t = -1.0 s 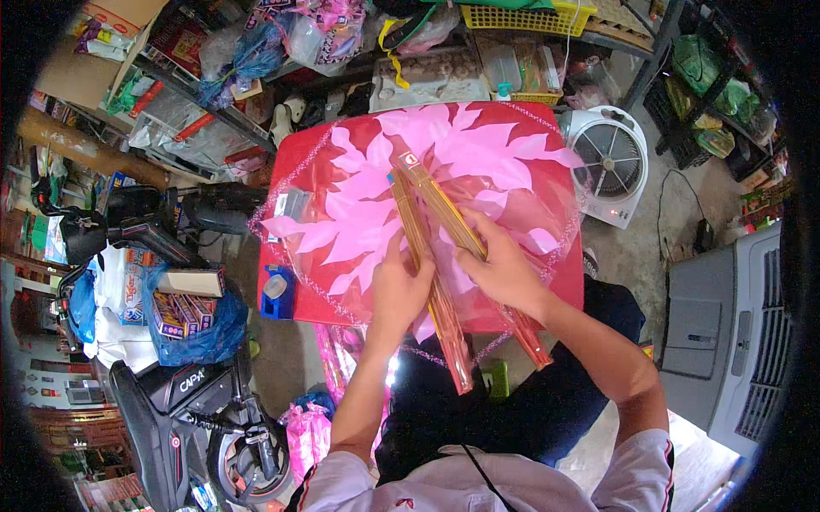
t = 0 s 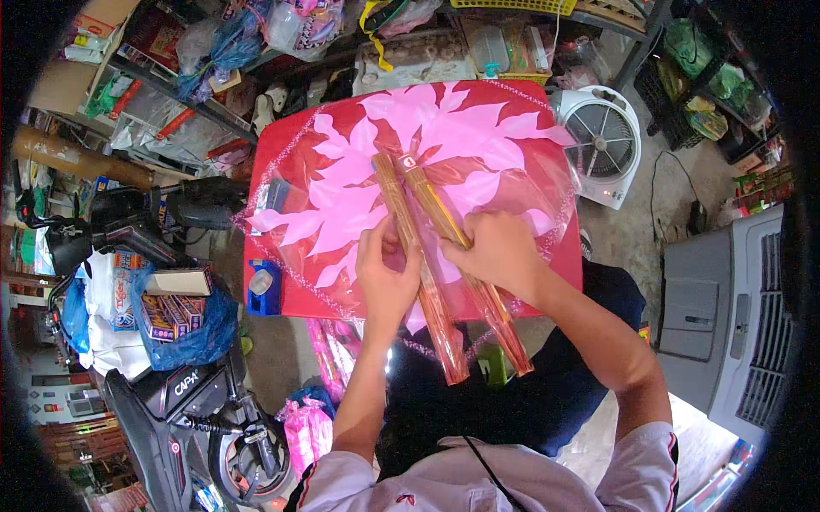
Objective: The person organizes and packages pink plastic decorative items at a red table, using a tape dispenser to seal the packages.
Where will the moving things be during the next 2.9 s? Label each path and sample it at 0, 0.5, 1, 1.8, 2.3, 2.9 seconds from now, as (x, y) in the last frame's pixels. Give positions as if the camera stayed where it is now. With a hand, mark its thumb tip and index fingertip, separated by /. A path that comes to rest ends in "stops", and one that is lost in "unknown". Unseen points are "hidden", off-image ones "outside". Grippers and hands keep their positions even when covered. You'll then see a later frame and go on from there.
wrapped incense stick pack with red end: (469, 262) (442, 243) (477, 250) (492, 239) (505, 242) (500, 245)
left hand: (413, 238)/(397, 214) (451, 277)/(444, 270) (494, 307)/(494, 287) (492, 331)/(499, 331) (498, 341)/(505, 344) (499, 339)/(506, 324)
right hand: (449, 244)/(477, 240) (442, 221)/(439, 238) (460, 207)/(457, 232) (487, 176)/(475, 202) (509, 156)/(483, 194) (501, 164)/(488, 189)

